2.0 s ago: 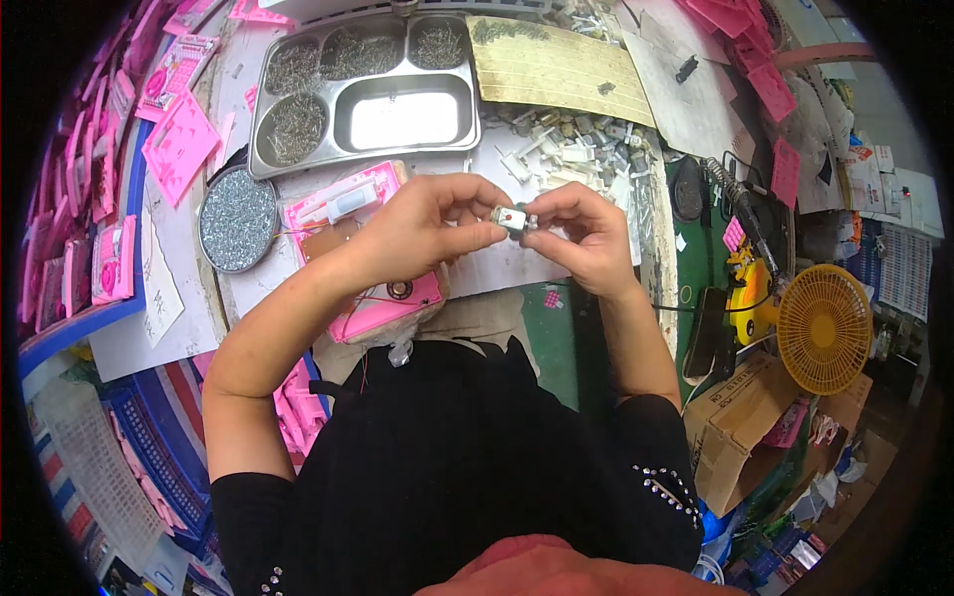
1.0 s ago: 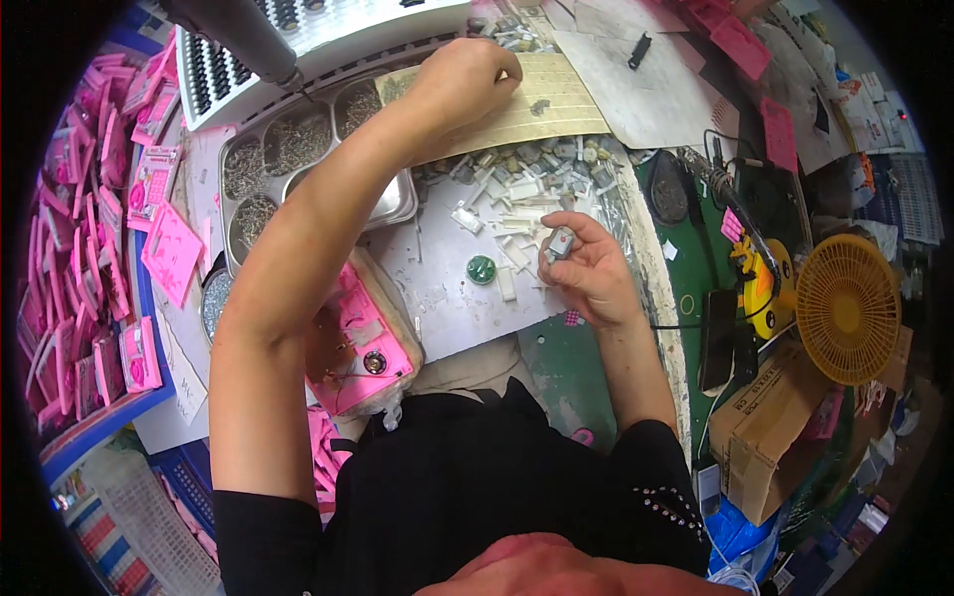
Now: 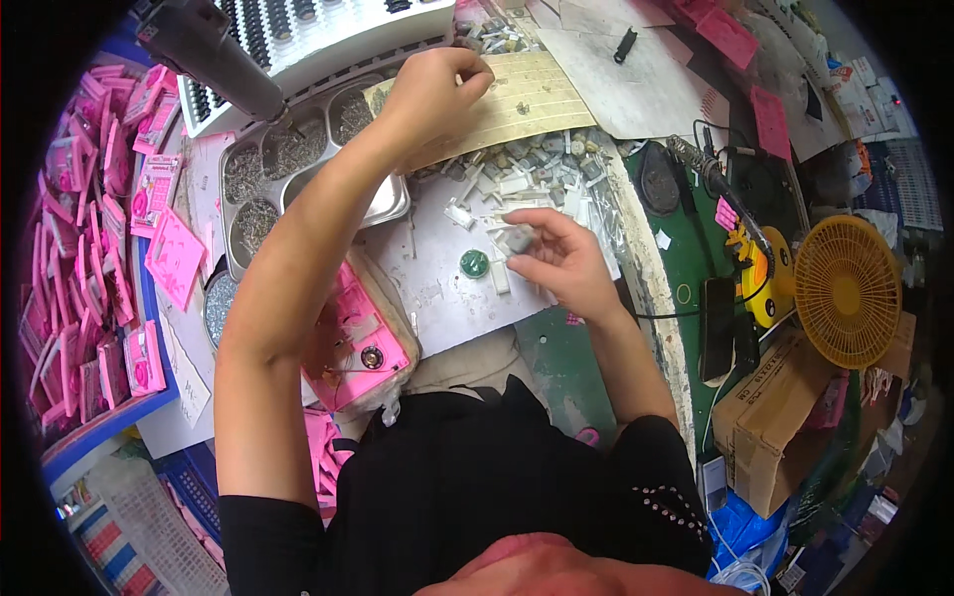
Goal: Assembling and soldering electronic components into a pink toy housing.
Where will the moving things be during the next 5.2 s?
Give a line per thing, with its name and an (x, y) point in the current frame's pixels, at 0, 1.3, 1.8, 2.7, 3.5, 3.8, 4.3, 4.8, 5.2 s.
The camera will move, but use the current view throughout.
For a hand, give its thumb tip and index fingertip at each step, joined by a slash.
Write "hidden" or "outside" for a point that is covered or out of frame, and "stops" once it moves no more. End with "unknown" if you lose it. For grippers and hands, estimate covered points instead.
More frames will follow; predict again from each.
small silver motor: (517, 238) (449, 215) stops
left hand: (488, 79)/(478, 72) (441, 118)/(439, 135) (439, 100)/(434, 119) (439, 109)/(420, 144) (396, 106)/(389, 109) (432, 99)/(422, 96) (448, 123)/(444, 117) (377, 246)/(382, 232) (303, 342)/(306, 331)
right hand: (507, 271)/(502, 220) (462, 118)/(454, 107) (446, 102)/(451, 120) (454, 132)/(450, 122) (507, 73)/(502, 64) (568, 85)/(567, 75) (517, 107)/(518, 102) (395, 245)/(386, 233) (516, 236)/(507, 224)

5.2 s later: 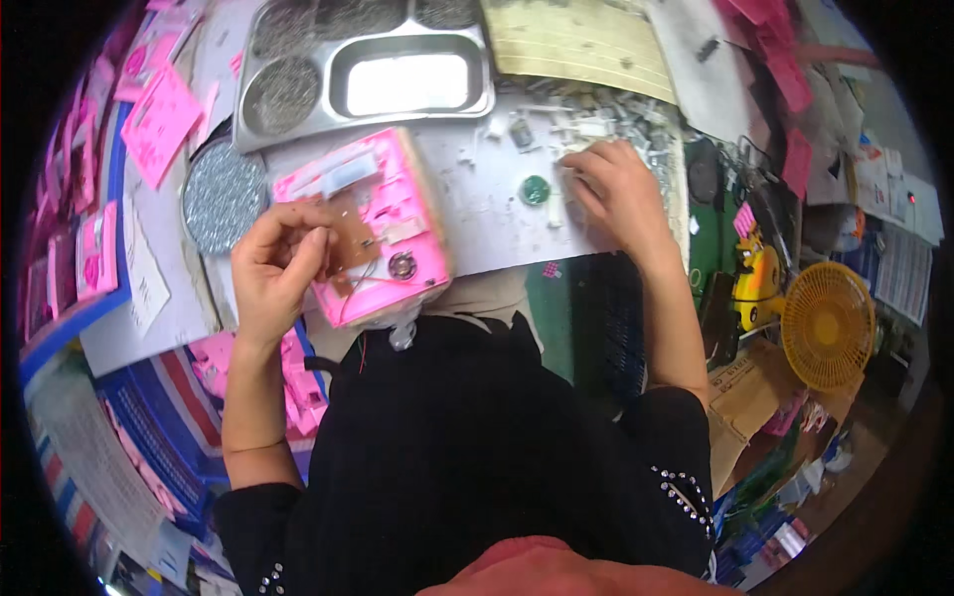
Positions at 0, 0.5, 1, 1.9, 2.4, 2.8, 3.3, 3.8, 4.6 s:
small silver motor: (520, 133) (520, 133) (531, 136) (572, 182) (543, 182) (540, 182) (431, 241) (428, 272) (394, 280)
left hand: (318, 234)/(325, 221) (330, 273)/(330, 259) (330, 272)/(328, 260) (429, 260)/(432, 248) (397, 265)/(401, 254) (404, 264)/(411, 249) (420, 271)/(408, 237) (414, 277)/(401, 258) (387, 282)/(373, 274)
right hand: (577, 176)/(572, 161) (589, 171)/(588, 156) (530, 148)/(546, 132) (574, 204)/(565, 168) (560, 194)/(541, 165) (563, 191)/(545, 162) (446, 268)/(423, 218) (442, 279)/(435, 247) (419, 288)/(396, 265)

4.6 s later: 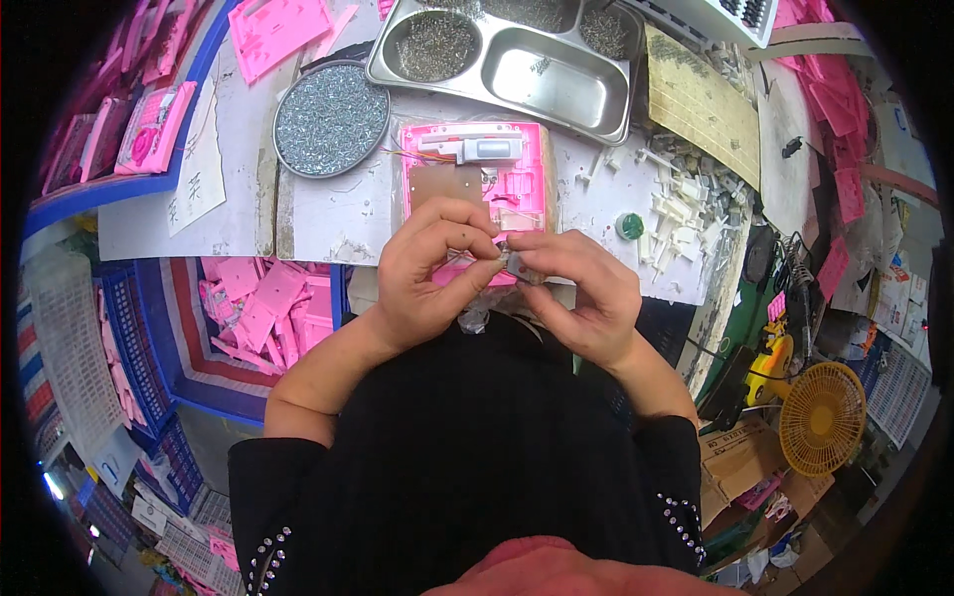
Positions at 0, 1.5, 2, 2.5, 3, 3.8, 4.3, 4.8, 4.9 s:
small silver motor: (522, 267) (510, 242) (524, 189) (526, 184) (522, 182) hidden hidden hidden hidden
thin colored wires: (419, 156) (419, 156) (419, 156) (426, 161) (444, 183) (497, 206) (508, 195) (514, 178) (515, 174)
left hand: (493, 265)/(487, 253) (482, 254)/(479, 243) (396, 222)/(401, 206) (421, 179)/(415, 157) (432, 210)/(425, 201) (439, 229)/(421, 200) (412, 189)/(407, 168) (499, 181)/(509, 167) (497, 183)/(505, 177)
right hand: (525, 282)/(524, 253) (532, 255)/(525, 228) (539, 202)/(532, 182) (544, 199)/(537, 179) (537, 191)/(529, 169) (505, 194)/(491, 180) (511, 193)/(499, 177) (525, 192)/(523, 178) (528, 196)/(525, 184)

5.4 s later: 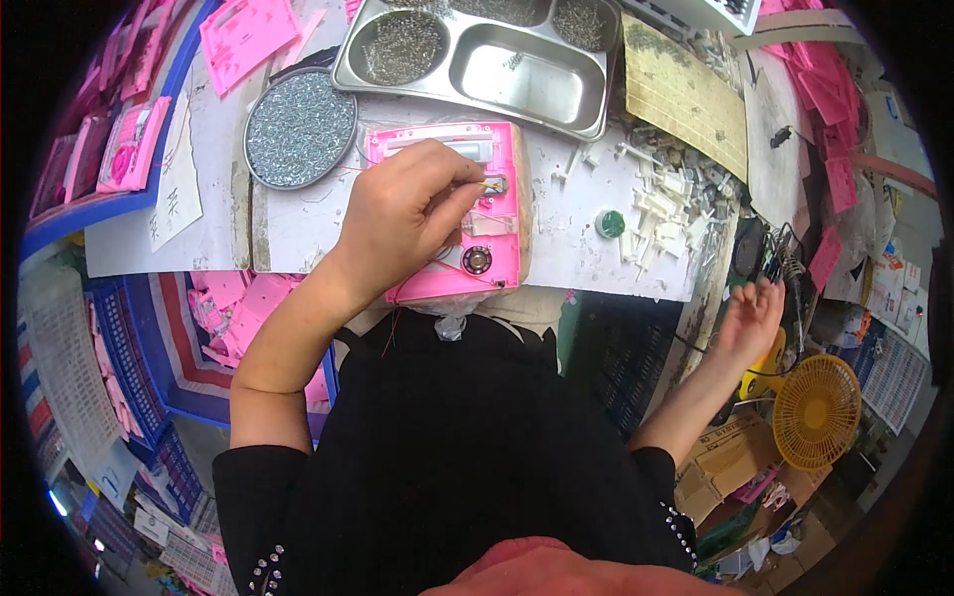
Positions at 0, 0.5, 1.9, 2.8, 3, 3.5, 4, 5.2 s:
black soldering iron: (775, 280) (793, 339) (624, 262) (602, 243) (597, 245) (608, 248) (612, 248) (604, 259)
right hand: (771, 287)/(773, 277) (799, 360)/(796, 354) (594, 277)/(612, 255) (569, 257)/(588, 239) (564, 261)/(582, 244) (575, 262)/(591, 242) (576, 259)/(595, 239) (572, 268)/(586, 254)

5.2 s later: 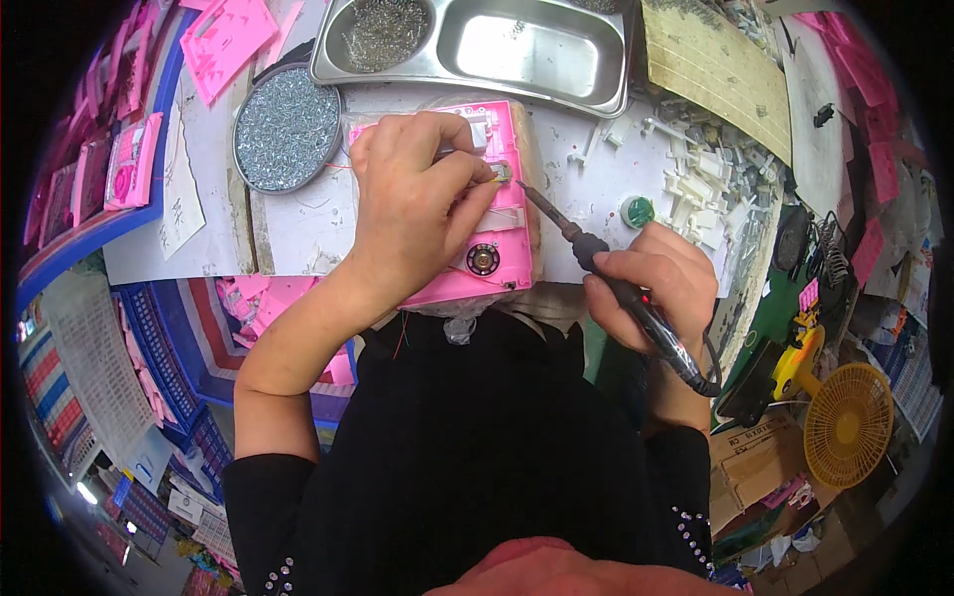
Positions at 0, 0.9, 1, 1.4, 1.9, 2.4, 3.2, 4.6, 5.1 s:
black soldering iron: (614, 279) (603, 272) (603, 272) (603, 274) (607, 266) (634, 259) (637, 260) (558, 152) (620, 173)
left hand: (487, 188)/(478, 175) (486, 187)/(478, 175) (485, 187)/(478, 176) (485, 187)/(478, 176) (486, 186)/(476, 181) (486, 187)/(478, 174) (487, 189)/(479, 173) (478, 209)/(478, 195) (478, 206)/(478, 195)
right hand: (589, 271)/(603, 258) (580, 264)/(591, 252) (580, 264)/(590, 252) (577, 265)/(586, 252) (581, 260)/(592, 246) (606, 253)/(626, 234) (607, 250)/(629, 235) (519, 180)/(532, 115) (559, 198)/(598, 131)

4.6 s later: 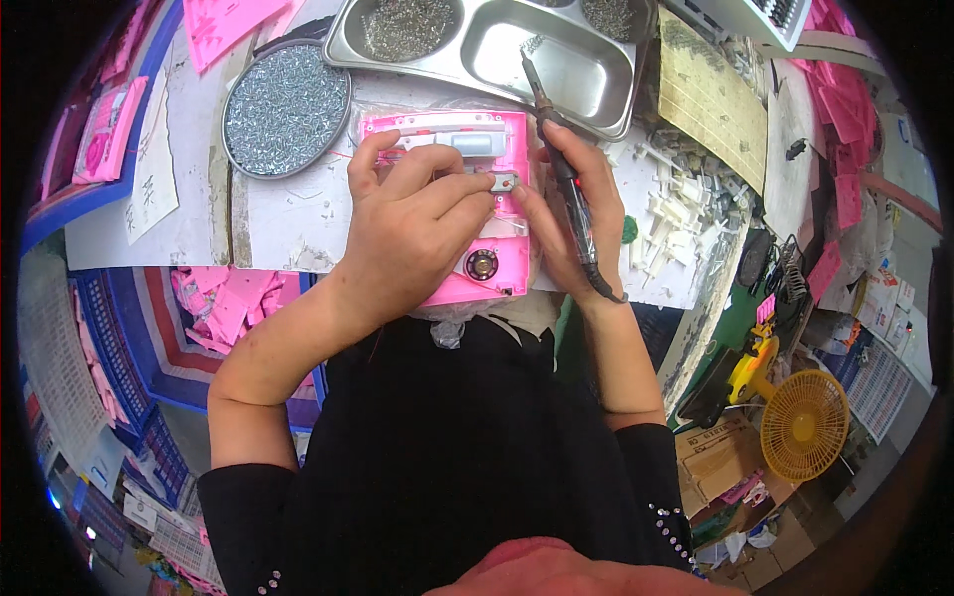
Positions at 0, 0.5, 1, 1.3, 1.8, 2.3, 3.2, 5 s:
black soldering iron: (563, 167) (622, 194) (613, 285) (604, 291) (602, 290) (601, 289) (575, 303) (602, 274)
left hand: (480, 214)/(483, 201) (481, 211)/(485, 201) (489, 195)/(489, 188) stops
right hand: (520, 190)/(546, 129) (560, 211)/(607, 153) (585, 279)/(603, 259) (577, 284)/(593, 265) unknown

